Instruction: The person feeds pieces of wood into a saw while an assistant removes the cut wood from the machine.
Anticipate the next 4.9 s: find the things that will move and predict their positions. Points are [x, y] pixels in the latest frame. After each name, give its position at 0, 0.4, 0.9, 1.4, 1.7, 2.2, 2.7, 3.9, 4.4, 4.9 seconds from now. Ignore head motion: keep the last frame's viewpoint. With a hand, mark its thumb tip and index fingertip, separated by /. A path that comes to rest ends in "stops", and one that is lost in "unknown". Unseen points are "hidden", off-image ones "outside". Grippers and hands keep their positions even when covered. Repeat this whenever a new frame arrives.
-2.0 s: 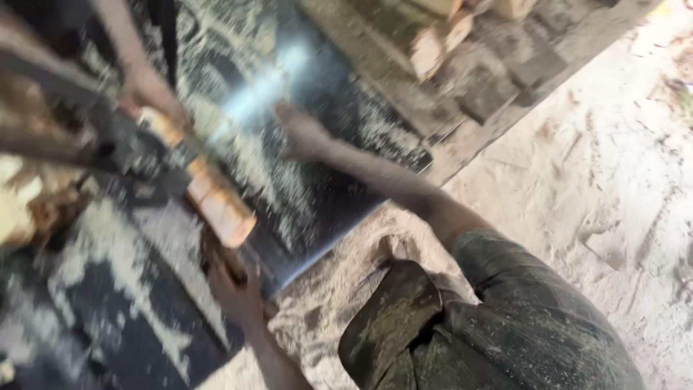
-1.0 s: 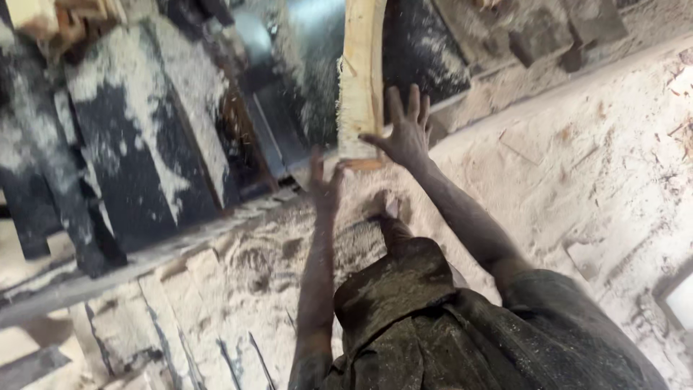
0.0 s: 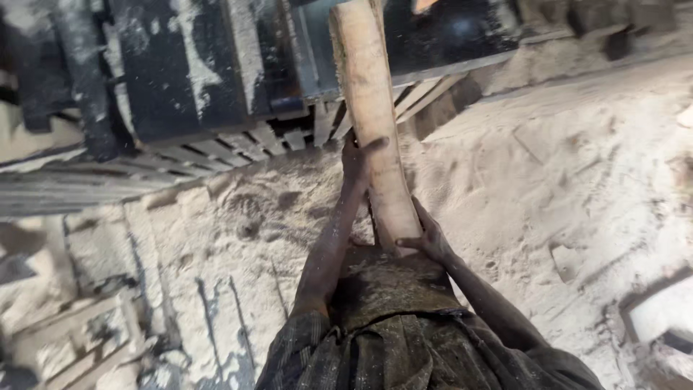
short orange-edged wood piece: [426, 5] [426, 5] [426, 5] [426, 5] [426, 5] [426, 5] [426, 5] [386, 59] [330, 62] [325, 21]
curved pale wood slab: [375, 128] [318, 34] outside outside outside outside outside hidden outside outside
left hand: [385, 139]/[363, 119] [373, 205]/[337, 164] [364, 191]/[338, 162] [360, 179]/[338, 151] [355, 159]/[335, 136] [353, 138]/[328, 110] [345, 104]/[321, 73] [394, 169]/[363, 133] [346, 164]/[331, 152] [341, 127]/[330, 120]
right hand: [396, 243]/[415, 194] [365, 168]/[373, 143] [357, 147]/[368, 125] [366, 132]/[368, 118] [366, 116]/[367, 103] [364, 89]/[367, 77] [359, 52]/[360, 43] [383, 141]/[416, 109] [329, 143]/[357, 101] [323, 108]/[357, 70]

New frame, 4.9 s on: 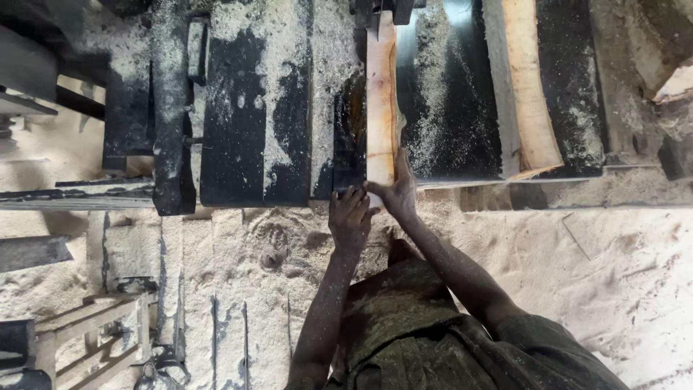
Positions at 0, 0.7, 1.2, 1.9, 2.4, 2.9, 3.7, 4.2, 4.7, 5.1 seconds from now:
short orange-edged wood piece: [381, 103] [369, 61] [506, 73] [506, 73] [506, 73] [506, 73] [506, 73] [506, 73] [506, 73] [481, 80]
curved pale wood slab: [522, 85] [522, 85] [456, 124] [371, 177] [374, 147] [383, 124] [384, 103] [379, 85] [377, 74] [480, 58]
left hand: [378, 205]/[367, 195] [361, 112]/[356, 105] [418, 187]/[393, 147] [387, 266]/[363, 240] [386, 250]/[365, 220] [376, 239]/[363, 220] [378, 210]/[360, 187] [375, 171]/[361, 150] [376, 119]/[363, 101] [373, 136]/[348, 107]
right hand: [363, 181]/[403, 147] [398, 104]/[425, 60] [432, 183]/[470, 151] [364, 255]/[390, 197] [369, 235]/[396, 184] [391, 211]/[392, 199] [397, 170]/[394, 160] [395, 131]/[391, 126] [397, 78]/[394, 73] [477, 126]/[502, 87]

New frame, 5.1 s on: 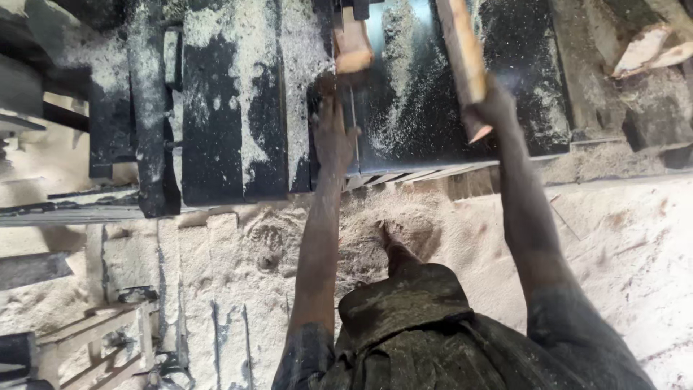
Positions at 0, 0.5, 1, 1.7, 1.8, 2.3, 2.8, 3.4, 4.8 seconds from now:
short orange-edged wood piece: [463, 63] [355, 127] [363, 89] [358, 53] [350, 47] [335, 51] hidden hidden hidden
curved pale wood slab: [352, 43] [352, 43] [352, 43] [352, 43] [352, 43] [452, 152] [389, 178] [360, 132] [356, 105]
left hand: [362, 125]/[337, 97] [373, 225]/[359, 209] [366, 185]/[357, 176] [358, 112]/[350, 104] [352, 103]/[345, 97] [431, 164]/[429, 119] [410, 206]/[388, 185] [370, 247]/[353, 227] [357, 202]/[345, 181]
right hand: [464, 111]/[486, 72] [362, 187]/[376, 163] [360, 144]/[371, 125] [361, 81]/[367, 65] [382, 87]/[401, 55] [506, 248]/[525, 197] [390, 270]/[414, 217] [351, 218]/[376, 168] [377, 163]/[369, 157]

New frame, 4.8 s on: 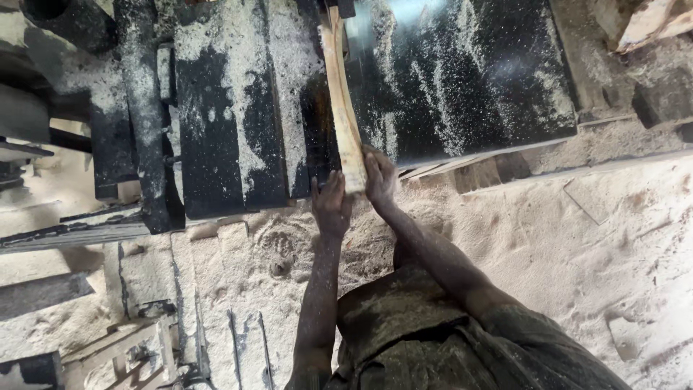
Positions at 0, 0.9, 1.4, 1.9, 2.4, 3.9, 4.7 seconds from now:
curved pale wood slab: [342, 100] outside outside outside hidden hidden hidden
knobby pale log: [641, 24] [641, 24] [634, 2] [585, 115] [432, 207] [351, 166] [351, 126]
left hand: [353, 195]/[341, 175] [321, 151]/[304, 139] [327, 152]/[305, 130] [420, 189]/[408, 165] [420, 287]/[413, 259] [355, 241]/[342, 220] [346, 189]/[339, 172]
right hand: [371, 155]/[364, 150] [494, 59]/[516, 31] [635, 83]/[653, 73] [565, 216]/[582, 195] [439, 305]/[445, 264] [374, 232]/[387, 206] [373, 180]/[387, 160]

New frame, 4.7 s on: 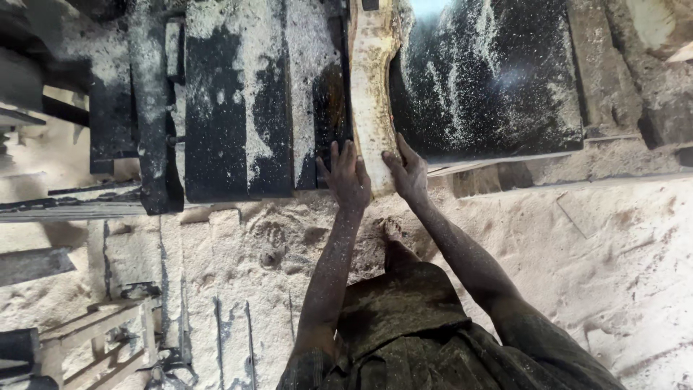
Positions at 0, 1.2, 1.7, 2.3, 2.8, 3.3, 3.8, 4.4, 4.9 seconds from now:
knobby pale log: [372, 92] [368, 3] [512, 76] stops
long grey-streaked log: hidden hidden outside [567, 131] [400, 235] [359, 259] [365, 176] [376, 102] [410, 62]
left hand: [360, 159]/[353, 143] [334, 67]/[329, 72] [351, 102]/[323, 97] [380, 142]/[359, 115] [397, 293]/[414, 292] [368, 290]/[352, 259] [378, 302]/[349, 259] [372, 252]/[347, 209] [374, 221]/[347, 176]
right hand: [387, 152]/[402, 135] [517, 64]/[567, 31] outside [468, 211]/[443, 215] [409, 325]/[427, 282] [374, 255]/[395, 224] [373, 237]/[395, 210] [367, 189]/[389, 161] [372, 167]/[378, 137]

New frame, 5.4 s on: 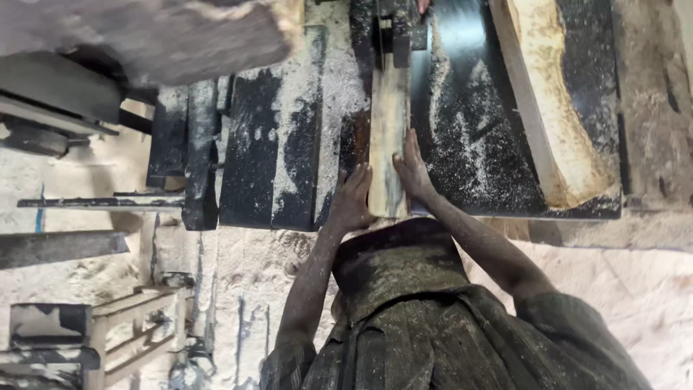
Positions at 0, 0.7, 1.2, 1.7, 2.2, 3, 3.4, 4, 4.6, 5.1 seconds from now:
knobby pale log: [547, 100] [507, 104] [415, 213] [392, 187] [402, 169] [392, 138] [390, 114] [388, 89] stops
long grey-streaked log: [389, 125] [446, 166] [446, 166] [446, 166] [446, 166] [446, 166] [446, 166] [522, 160] [368, 249] [366, 232]
left hand: [380, 220]/[364, 167] [411, 187]/[385, 147] [402, 353]/[389, 309] [392, 323]/[368, 279] [390, 288]/[373, 252] [390, 245]/[370, 202] [388, 217]/[369, 170] [389, 150]/[362, 126] [410, 317]/[409, 291] [390, 294]/[386, 262]
right hand: [393, 153]/[411, 125] [475, 169]/[510, 135] [388, 333]/[427, 278] [376, 302]/[407, 247] [383, 269]/[414, 218] [389, 197]/[403, 170] [407, 156]/[406, 146] [498, 127]/[558, 91] [379, 272]/[415, 227] [366, 247]/[407, 207]

